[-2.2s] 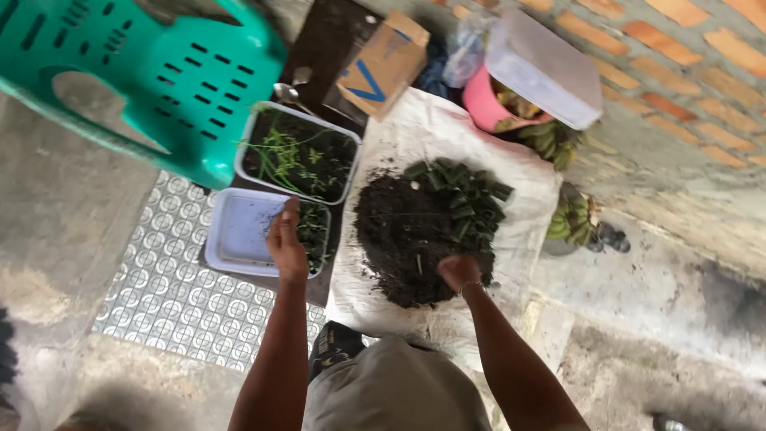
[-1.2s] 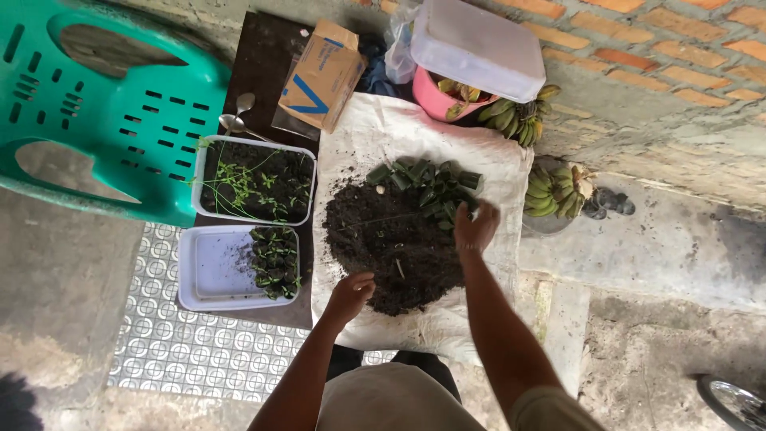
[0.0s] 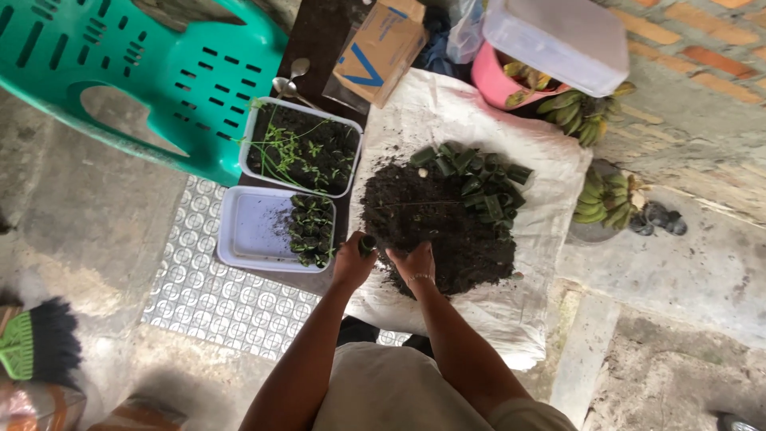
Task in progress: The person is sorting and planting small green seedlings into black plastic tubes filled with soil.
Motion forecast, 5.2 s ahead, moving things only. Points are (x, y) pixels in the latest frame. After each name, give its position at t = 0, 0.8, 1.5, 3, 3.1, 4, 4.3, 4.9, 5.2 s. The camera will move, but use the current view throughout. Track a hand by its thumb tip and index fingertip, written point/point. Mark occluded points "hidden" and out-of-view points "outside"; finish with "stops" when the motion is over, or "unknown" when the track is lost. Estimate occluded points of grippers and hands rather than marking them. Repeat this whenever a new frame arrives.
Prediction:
small dark planting tube: (366, 244) (378, 247) (405, 253) (400, 237) (399, 245) (388, 242) (383, 240) (407, 233) (408, 235)
small thin stick: (423, 261) (423, 261) (423, 261) (423, 261) (423, 261) (438, 248) (435, 245) (411, 246) hidden
left hand: (375, 251)/(366, 238) (394, 257)/(388, 241) (418, 271)/(416, 251) (405, 255)/(386, 231) (405, 260)/(394, 239) (398, 253)/(393, 233) (396, 249)/(390, 234) (415, 239)/(411, 224) (418, 237)/(411, 219)
right hand: (387, 251)/(422, 244) (410, 248)/(412, 235) (416, 266)/(410, 254) (421, 261)/(411, 248) (422, 247)/(436, 252) (430, 260)/(438, 261) (434, 254)/(436, 254) (416, 252)/(413, 247) (414, 255)/(412, 256)

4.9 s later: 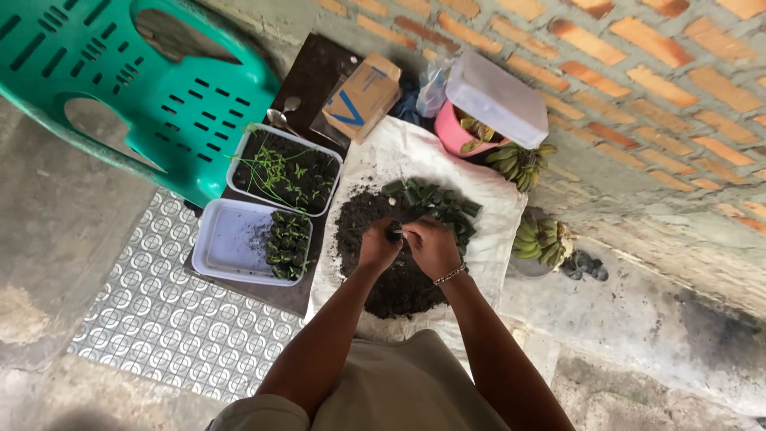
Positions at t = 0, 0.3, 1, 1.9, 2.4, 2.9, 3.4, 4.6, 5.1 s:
small dark planting tube: (393, 232) (394, 232) (383, 231) (373, 259) (371, 260) (370, 261) (369, 262) (363, 269) (359, 266)
small green seedling: hidden hidden hidden hidden (322, 171) (326, 171) (325, 171) (367, 224) (369, 226)
left hand: (399, 238)/(396, 225) (402, 233)/(397, 219) (397, 234)/(391, 222) (376, 267)/(371, 251) (374, 268)/(371, 253) (374, 269)/(369, 251) (371, 270)/(369, 255) (368, 274)/(363, 261) (365, 271)/(360, 258)
right hand: (405, 233)/(403, 229) (402, 239)/(401, 239) (387, 236)/(388, 227) (323, 194)/(326, 187) (314, 191)/(319, 181) (318, 189)/(323, 186) (319, 186)/(322, 185) (386, 230)/(388, 222) (368, 219)/(370, 214)

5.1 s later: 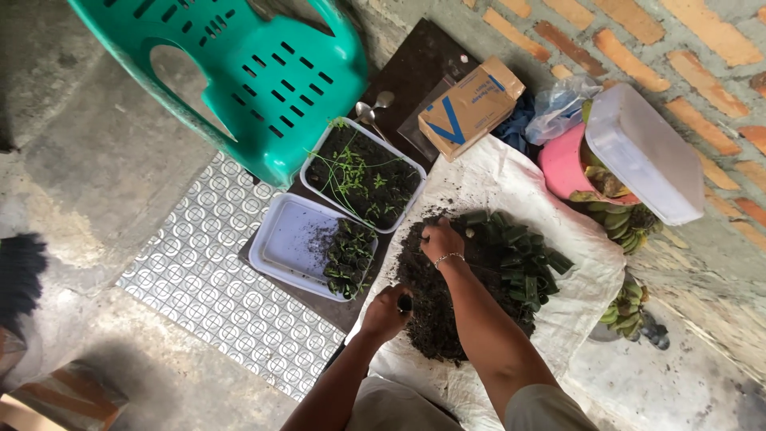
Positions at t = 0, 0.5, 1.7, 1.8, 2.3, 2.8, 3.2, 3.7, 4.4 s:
small dark planting tube: (405, 303) (398, 304) (422, 297) (431, 307) (461, 329) (450, 316) (428, 290) (418, 293) (446, 306)
small green seedling: (420, 247) (421, 249) (439, 306) (445, 316) (470, 332) (455, 304) (434, 275) (423, 282) (452, 297)
left hand: (410, 310)/(408, 294) (407, 313)/(401, 297) (433, 312)/(432, 289) (442, 320)/(440, 295) (477, 348)/(476, 315) (468, 333)/(460, 299) (439, 308)/(431, 282) (431, 307)/(425, 285) (447, 323)/(459, 294)
right hand: (422, 242)/(425, 236) (421, 249)/(422, 245) (452, 309)/(456, 301) (454, 321)/(459, 315) (475, 342)/(481, 334) (495, 313)/(493, 301) (443, 303)/(440, 299) (410, 297)/(412, 278) (462, 292)/(462, 286)

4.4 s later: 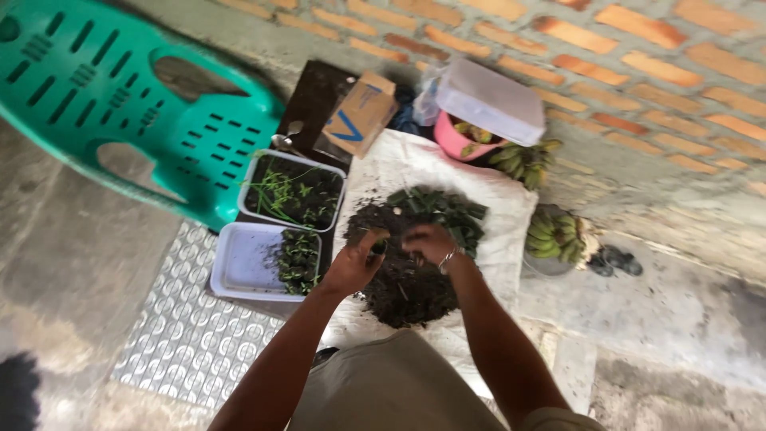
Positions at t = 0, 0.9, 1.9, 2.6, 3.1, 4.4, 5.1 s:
small dark planting tube: (378, 245) (407, 249) (397, 237) stops
small green seedling: (379, 236) (408, 229) (405, 218) stops
left hand: (382, 259)/(386, 234) (416, 262)/(415, 234) (407, 244)/(396, 216) (410, 244)/(402, 218) stops
right hand: (404, 246)/(404, 242) (423, 248)/(414, 237) (435, 254)/(424, 247) (433, 235)/(424, 224) (413, 237)/(416, 217) (411, 231)/(412, 220) (409, 235)/(410, 223)

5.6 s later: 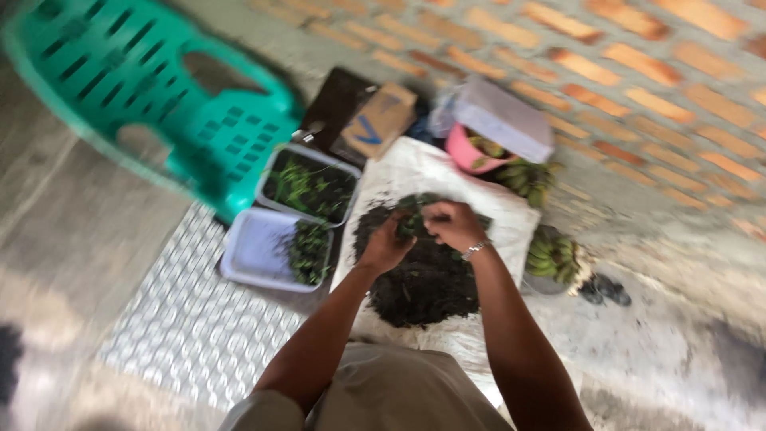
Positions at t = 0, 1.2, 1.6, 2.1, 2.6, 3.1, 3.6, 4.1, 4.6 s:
small dark planting tube: (405, 230) (284, 255) (297, 266) (298, 267) (301, 265) (292, 272) stops
small dark planting tube: hidden hidden hidden hidden hidden hidden hidden (469, 241) (412, 238)
small green seedling: (408, 219) (288, 250) (300, 260) (302, 262) (305, 261) hidden hidden hidden hidden
left hand: (415, 238)/(408, 213) (279, 266)/(284, 248) (291, 269)/(299, 261) (300, 263)/(298, 257) (298, 260)/(296, 252) (290, 240)/(290, 247) (377, 241)/(376, 229) (432, 260)/(431, 251) (421, 242)/(416, 232)
right hand: (426, 225)/(423, 215) (341, 263)/(341, 262) (337, 264)/(335, 263) (342, 268)/(340, 266) (346, 269)/(344, 267) (359, 268)/(357, 265) (424, 269)/(423, 266) (459, 243)/(474, 237) (416, 250)/(421, 240)

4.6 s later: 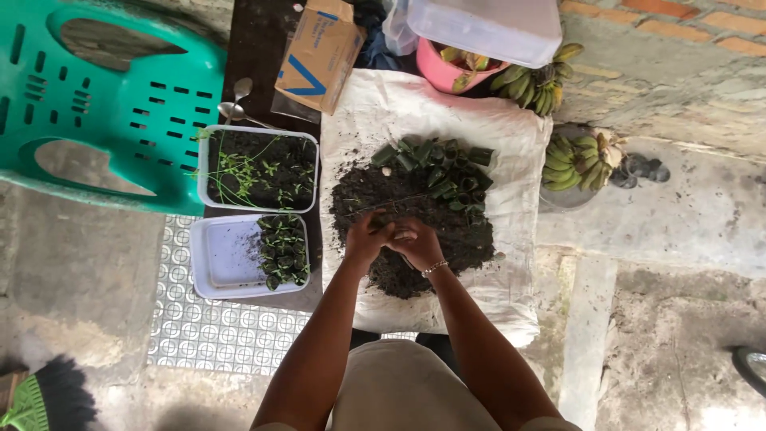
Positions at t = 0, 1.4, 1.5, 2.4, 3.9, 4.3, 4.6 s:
small dark planting tube: (381, 225) (345, 254) (346, 255) (371, 256) (365, 252) stops
left hand: (393, 227)/(385, 212) (362, 261)/(352, 243) (361, 262)/(353, 243) (384, 269)/(380, 243) (382, 260)/(373, 246) (382, 267)/(371, 245) (378, 265)/(367, 243)
right hand: (387, 241)/(392, 225) (386, 269)/(379, 259) (390, 264)/(384, 254) (381, 271)/(374, 256) (390, 280)/(367, 257) (379, 274)/(380, 273) (384, 270)/(374, 264)

